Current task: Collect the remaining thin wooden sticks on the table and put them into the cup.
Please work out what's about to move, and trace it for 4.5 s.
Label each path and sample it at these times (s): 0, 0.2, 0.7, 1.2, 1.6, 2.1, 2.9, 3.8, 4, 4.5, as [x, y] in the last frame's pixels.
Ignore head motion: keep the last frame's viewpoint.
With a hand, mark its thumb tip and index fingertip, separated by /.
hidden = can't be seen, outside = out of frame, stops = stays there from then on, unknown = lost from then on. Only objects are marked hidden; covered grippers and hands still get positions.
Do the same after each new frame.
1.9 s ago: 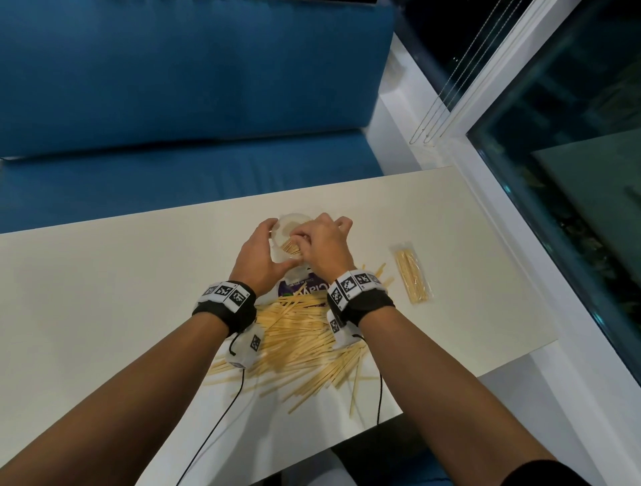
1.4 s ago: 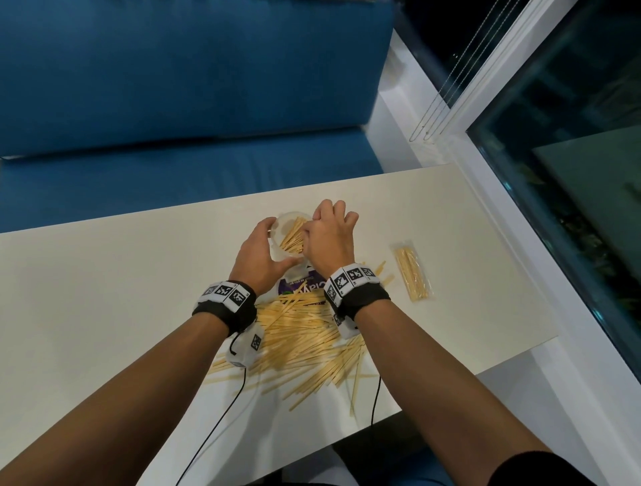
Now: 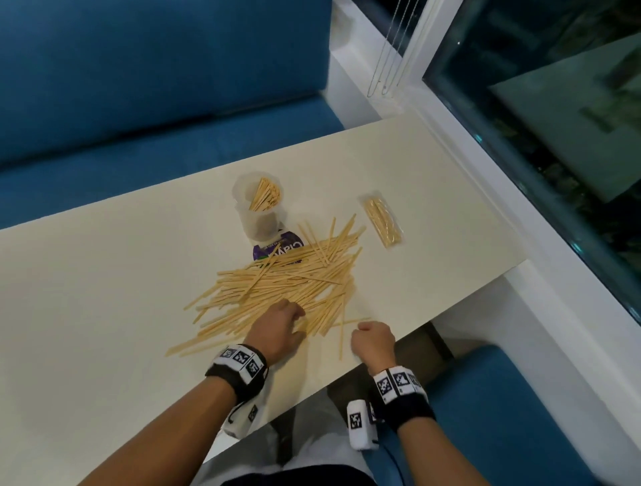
bunch of thin wooden sticks: hidden hidden hidden [310, 313] [308, 312] [309, 306] [309, 298] [297, 281] [295, 279] [295, 275]
left hand: [306, 331]/[304, 314] [311, 328]/[310, 309] [319, 333]/[309, 304] [307, 326]/[300, 314] [303, 320]/[301, 315] [304, 311]/[299, 308] [290, 294]/[294, 292] [273, 284]/[278, 284] [287, 280]/[289, 281] [273, 274]/[280, 271]
right hand: [357, 337]/[358, 325] [334, 321]/[341, 314] [338, 318]/[334, 306] [327, 319]/[319, 307] [332, 308]/[322, 309] [330, 303]/[323, 305] [323, 299]/[331, 297] [311, 279]/[320, 268] [298, 315]/[305, 270] [321, 275]/[316, 276]

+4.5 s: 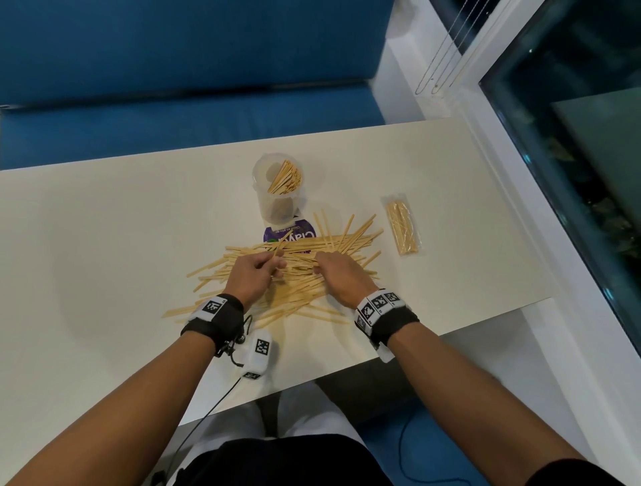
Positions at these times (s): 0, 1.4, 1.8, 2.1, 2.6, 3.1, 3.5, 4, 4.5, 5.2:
bunch of thin wooden sticks: [299, 265] [270, 239] [259, 240] [238, 264] [234, 280] [282, 172] hidden hidden hidden hidden
left hand: [277, 259]/[285, 257] [261, 254]/[279, 251] [241, 261]/[234, 279] [239, 253]/[231, 282] [230, 265]/[237, 294] [190, 341]/[182, 312] [191, 338]/[185, 310] [188, 340]/[183, 311] [222, 301]/[218, 279] [240, 274]/[236, 264]
right hand: [326, 269]/[321, 269] [260, 239]/[253, 237] [229, 252]/[243, 234] [243, 229]/[240, 239] [240, 270]/[234, 272] [302, 153]/[292, 153] [274, 186]/[269, 182] [262, 187]/[267, 176] [274, 278]/[265, 263] [255, 267]/[258, 252]

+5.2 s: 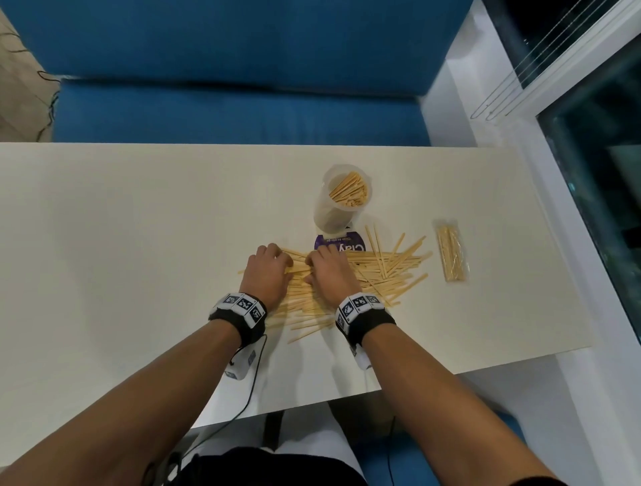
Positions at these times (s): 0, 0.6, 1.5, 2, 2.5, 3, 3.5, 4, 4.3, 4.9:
bunch of thin wooden sticks: [299, 266] [296, 264] [323, 219] [355, 221] [341, 231] [324, 256] [327, 251] [372, 167] [340, 193] hidden
left hand: [289, 279]/[287, 269] [286, 267]/[287, 261] [323, 272]/[317, 233] [336, 264]/[338, 273] [322, 232]/[325, 270] [316, 243]/[315, 274] [308, 237]/[307, 275] [344, 200]/[320, 165] [351, 204]/[334, 165] [348, 204]/[335, 165]
right hand: [305, 274]/[309, 259] [309, 269]/[308, 265] [323, 225]/[312, 229] [354, 210]/[347, 202] [336, 231]/[310, 230] [337, 227]/[327, 224] [326, 246]/[323, 246] [399, 152]/[391, 152] [344, 198]/[340, 186] [353, 191]/[355, 173]

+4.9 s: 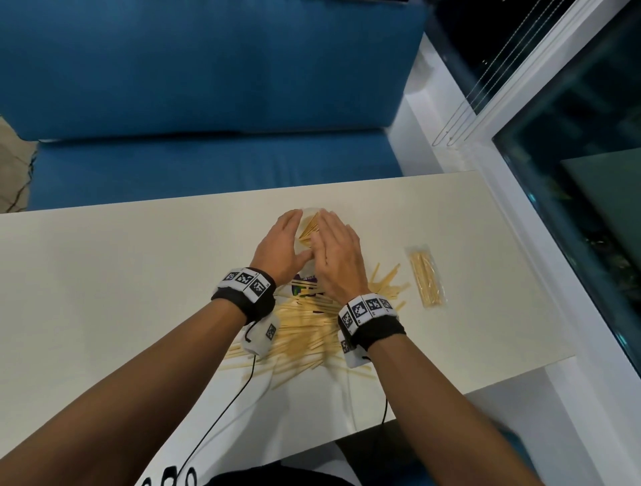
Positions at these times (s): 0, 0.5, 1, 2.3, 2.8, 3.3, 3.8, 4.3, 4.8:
bunch of thin wooden sticks: hidden hidden [270, 332] [316, 271] [313, 291] [308, 290] [301, 291] [293, 309] [300, 281]
left hand: [316, 246]/[300, 210] [267, 311]/[270, 305] [253, 358]/[254, 341] [254, 311]/[265, 310] [292, 294]/[304, 324] [290, 295]/[300, 317] [283, 298]/[283, 324] [283, 299]/[283, 326] [283, 260]/[297, 294]
right hand: [318, 235]/[320, 217] [326, 296]/[316, 290] [292, 331]/[286, 322] [314, 283]/[304, 280] [316, 265]/[299, 296] [304, 286]/[281, 292] [294, 290]/[309, 265] [288, 297]/[289, 291] [309, 270]/[304, 268]

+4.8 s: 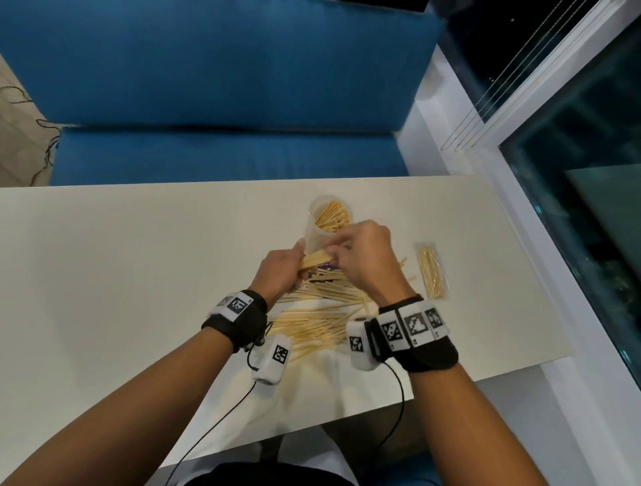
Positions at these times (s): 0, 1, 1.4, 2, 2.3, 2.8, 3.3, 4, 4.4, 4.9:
bunch of thin wooden sticks: [317, 259] [329, 208] hidden hidden hidden hidden hidden hidden hidden hidden
bunch of thin wooden sticks: hidden hidden hidden hidden [274, 327] [271, 331] [273, 310] [309, 260] [307, 255] [288, 256]
left hand: [302, 238]/[312, 273] [330, 230]/[313, 196] [331, 239]/[307, 197] [271, 332]/[269, 310] [259, 335]/[262, 323] [261, 328]/[266, 314] [260, 316]/[264, 309] [294, 275]/[300, 271] [292, 276]/[301, 286] [292, 277]/[300, 276]
right hand: [328, 247]/[323, 244] [328, 220]/[329, 205] [336, 213]/[335, 203] [306, 332]/[299, 315] [290, 328]/[285, 315] [295, 335]/[283, 329] [300, 321]/[283, 311] [312, 242]/[301, 239] [307, 252]/[298, 246] [286, 251]/[287, 241]

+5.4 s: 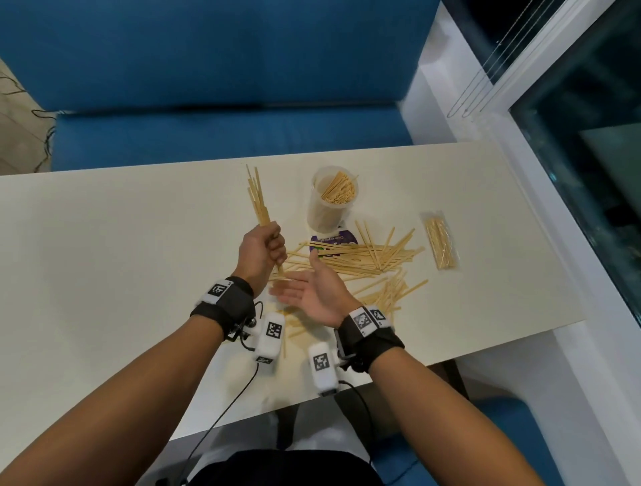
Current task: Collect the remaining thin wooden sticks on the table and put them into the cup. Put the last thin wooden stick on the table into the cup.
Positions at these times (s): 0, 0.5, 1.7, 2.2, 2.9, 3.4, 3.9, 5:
bunch of thin wooden sticks: [264, 218] [296, 249] [275, 260] [299, 218] [328, 191] [332, 181] hidden hidden
left hand: [278, 226]/[274, 238] [305, 258]/[288, 278] [286, 267]/[276, 279] [306, 220]/[301, 243] [344, 206]/[319, 165] [339, 202]/[318, 166] [339, 205]/[317, 166] [277, 329]/[268, 322]
right hand: [310, 250]/[285, 277] [316, 182]/[317, 166] [273, 238]/[264, 238] [300, 213]/[295, 212] [330, 190]/[328, 186] [332, 192]/[336, 178] [333, 191]/[328, 184] [276, 339]/[287, 339]

